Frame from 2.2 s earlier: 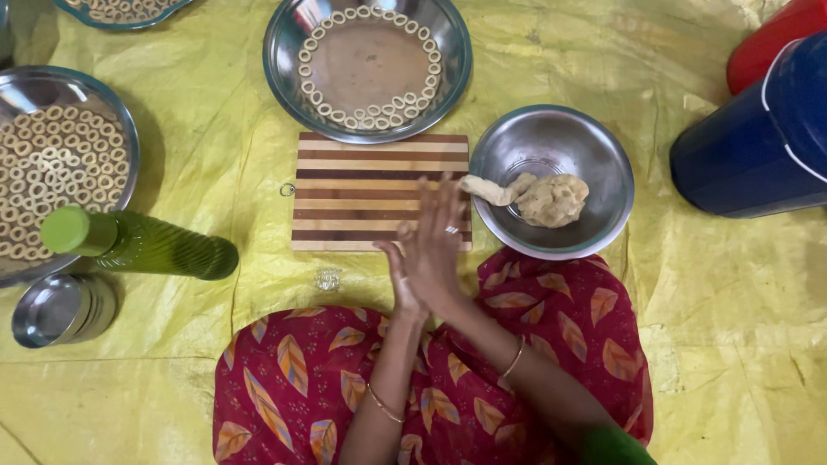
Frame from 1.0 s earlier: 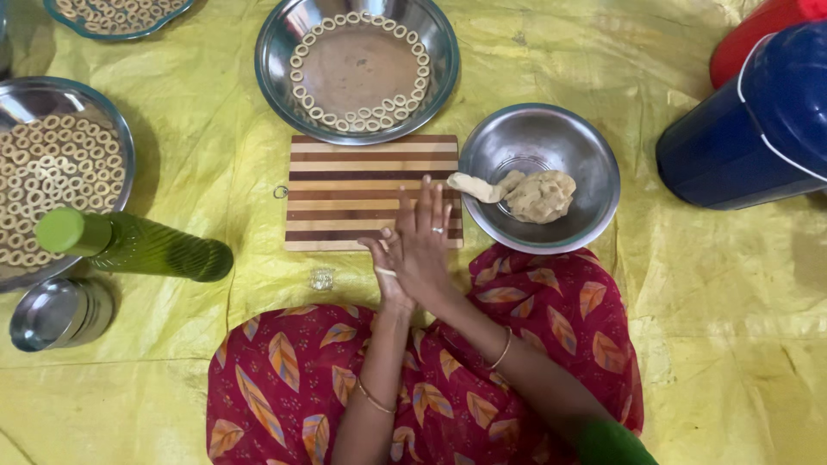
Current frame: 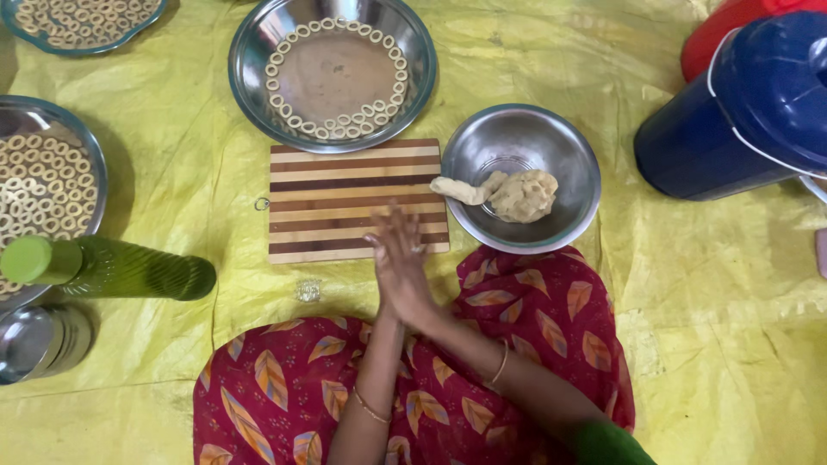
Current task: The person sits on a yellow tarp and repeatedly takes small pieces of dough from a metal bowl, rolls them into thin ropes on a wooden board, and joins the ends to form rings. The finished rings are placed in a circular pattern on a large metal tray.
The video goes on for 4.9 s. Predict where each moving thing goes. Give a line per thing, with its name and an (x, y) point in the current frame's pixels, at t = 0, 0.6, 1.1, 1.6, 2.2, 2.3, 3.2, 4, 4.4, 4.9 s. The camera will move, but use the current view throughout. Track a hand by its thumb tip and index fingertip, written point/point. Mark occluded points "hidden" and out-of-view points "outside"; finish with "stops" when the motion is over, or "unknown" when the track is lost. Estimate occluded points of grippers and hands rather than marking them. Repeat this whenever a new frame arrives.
thin dough rope / ring: (412, 264) (424, 263) (385, 277) (378, 276) (362, 254) (362, 255) (388, 260) (398, 262) (402, 264) (408, 259)
left hand: (383, 252)/(397, 212) (374, 233)/(437, 217) (356, 243)/(393, 223) (370, 241)/(397, 204) (302, 236)/(344, 185) (302, 237)/(343, 185) (365, 227)/(421, 199) (364, 252)/(371, 216) (367, 247)/(407, 217) (365, 256)/(377, 211)
right hand: (385, 238)/(394, 205) (443, 185)/(453, 153) (379, 233)/(388, 194) (374, 242)/(383, 198) (417, 217)/(419, 208) (412, 224)/(412, 219) (395, 260)/(386, 245) (348, 271)/(338, 235) (393, 202)/(405, 161) (357, 255)/(363, 211)

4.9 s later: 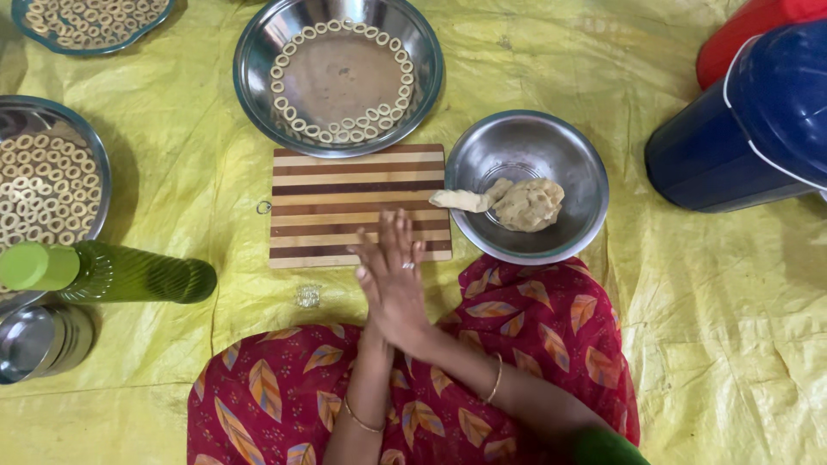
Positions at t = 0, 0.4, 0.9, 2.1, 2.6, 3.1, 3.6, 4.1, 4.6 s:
thin dough rope / ring: (410, 269) (415, 266) hidden (430, 262) (427, 253) (430, 255) (435, 252) (428, 257) (433, 250)
left hand: (365, 267)/(379, 219) (333, 247)/(388, 200) (299, 243)/(331, 197) (424, 265)/(431, 268) (414, 254)/(420, 263) (421, 263)/(427, 261) (424, 262)/(429, 258) (411, 250)/(430, 258) (420, 259)/(428, 255)
right hand: (357, 266)/(364, 221) (442, 201)/(431, 183) (428, 257)/(421, 253) (445, 255)/(440, 254) (443, 259)/(438, 243) (439, 255)/(435, 248) (440, 253)/(434, 242) stops

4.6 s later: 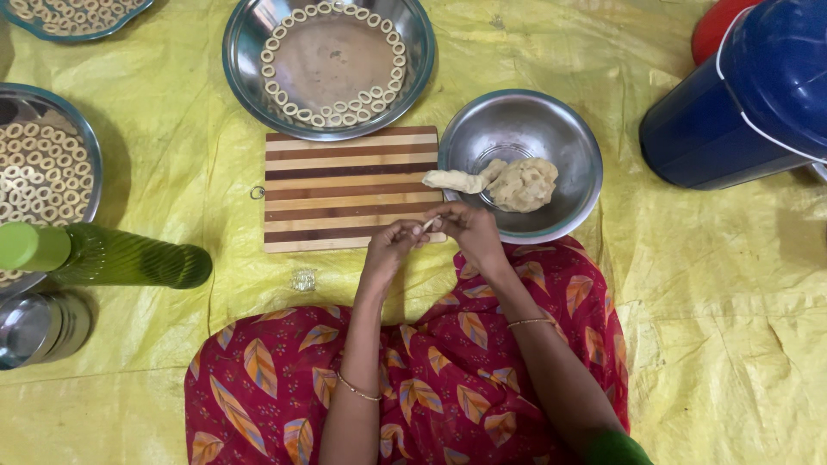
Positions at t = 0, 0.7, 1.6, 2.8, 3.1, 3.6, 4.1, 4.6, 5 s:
thin dough rope / ring: (430, 223) (429, 220) (413, 225) (422, 226) (421, 229) (419, 230) (426, 229) (421, 227) (415, 220)
left hand: (418, 234)/(426, 230) (412, 232)/(418, 231) (410, 228)/(416, 225) (414, 231)/(417, 225) (419, 232)/(423, 228) (413, 228)/(418, 231) (415, 234)/(423, 230) (415, 233)/(418, 231) (409, 231)/(410, 222)
right hand: (437, 223)/(431, 213) (447, 219)/(443, 210) (426, 230)/(431, 225) (435, 229)/(429, 232) (427, 230)/(430, 235) (441, 216)/(442, 218) (434, 226)/(431, 218) (431, 227)/(428, 213) (432, 239)/(424, 216)

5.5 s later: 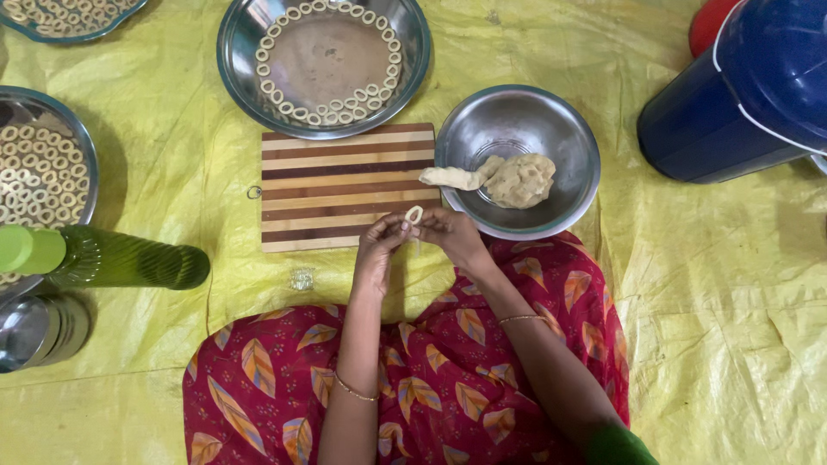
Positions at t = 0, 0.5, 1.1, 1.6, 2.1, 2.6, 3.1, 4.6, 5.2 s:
thin dough rope / ring: (413, 216) (392, 207) (414, 230) (431, 225) (432, 222) (422, 220) (419, 220) stops
left hand: (410, 230)/(408, 221) (389, 222)/(384, 212) (412, 232)/(406, 211) (395, 226)/(398, 211) (396, 227)/(397, 218) (435, 234)/(444, 220) (411, 224)/(409, 212) (412, 222)/(414, 218) (409, 227)/(410, 227)
right hand: (416, 233)/(413, 224) (474, 199)/(470, 194) (420, 227)/(416, 215) (432, 223)/(431, 218) (436, 220)/(434, 214) (432, 215)/(427, 204) (428, 219)/(423, 207) (429, 225)/(432, 202) (431, 224)/(429, 202)

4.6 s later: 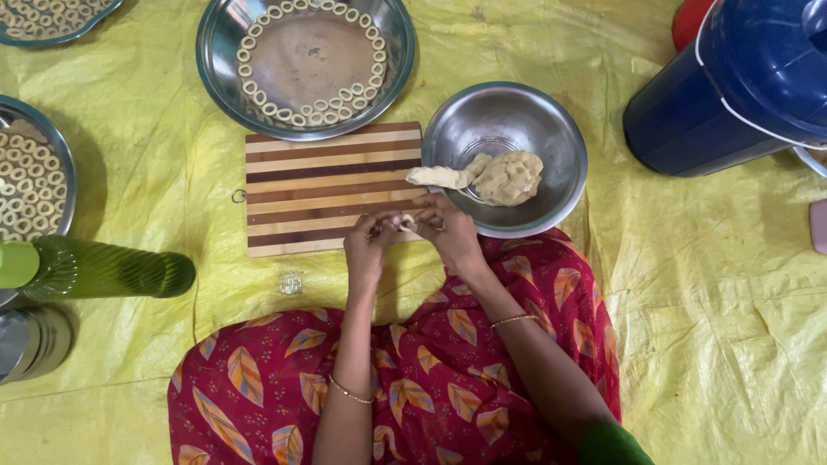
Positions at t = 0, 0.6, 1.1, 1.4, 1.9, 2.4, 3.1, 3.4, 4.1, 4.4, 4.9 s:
thin dough rope / ring: (407, 223) (404, 225) (403, 225) (403, 225) (394, 211) (297, 92) stops
left hand: (398, 223)/(400, 219) (396, 228)/(396, 228) (393, 228)/(393, 227) (390, 228)/(395, 228) (356, 215)/(359, 205) (358, 195)/(360, 186) (340, 190)/(340, 177) (346, 193)/(348, 183) (347, 191)/(344, 183) (398, 203)/(390, 186) (388, 219)/(394, 217)
right hand: (415, 226)/(418, 202) (417, 224)/(414, 202) (412, 231)/(412, 207) (411, 229)/(409, 212) (405, 215)/(398, 202) (308, 85)/(298, 84) (305, 81)/(287, 79) (314, 94)/(289, 86) (323, 143)/(317, 135) (399, 207)/(392, 194) (507, 173)/(498, 162)

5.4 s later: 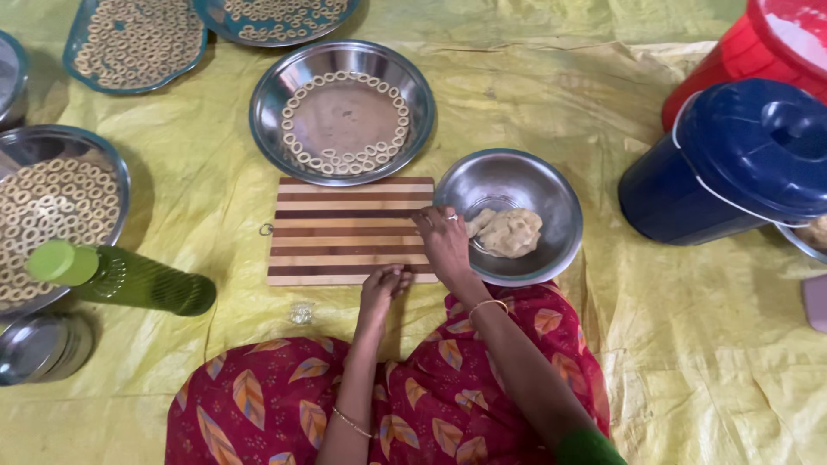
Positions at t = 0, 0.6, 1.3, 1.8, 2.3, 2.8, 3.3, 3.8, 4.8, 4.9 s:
thick dough log: (465, 226) (464, 224) (443, 240) (450, 250) (434, 239) (452, 248) (460, 245) stops
left hand: (396, 272)/(405, 268) (387, 267)/(396, 264) (388, 264)/(403, 261) (393, 269)/(404, 263) (416, 252)/(425, 248) (421, 222)/(416, 201) (436, 219)/(445, 193) (399, 245)/(409, 210) (336, 296)/(380, 269) (337, 292)/(394, 271)
right hand: (424, 230)/(416, 215) (464, 224)/(458, 214) (434, 241)/(423, 237) (418, 286)/(410, 279) (460, 224)/(460, 213) (474, 228)/(472, 213) (500, 234)/(495, 223) (319, 270)/(336, 217) (349, 277)/(364, 237) (362, 266)/(377, 229)

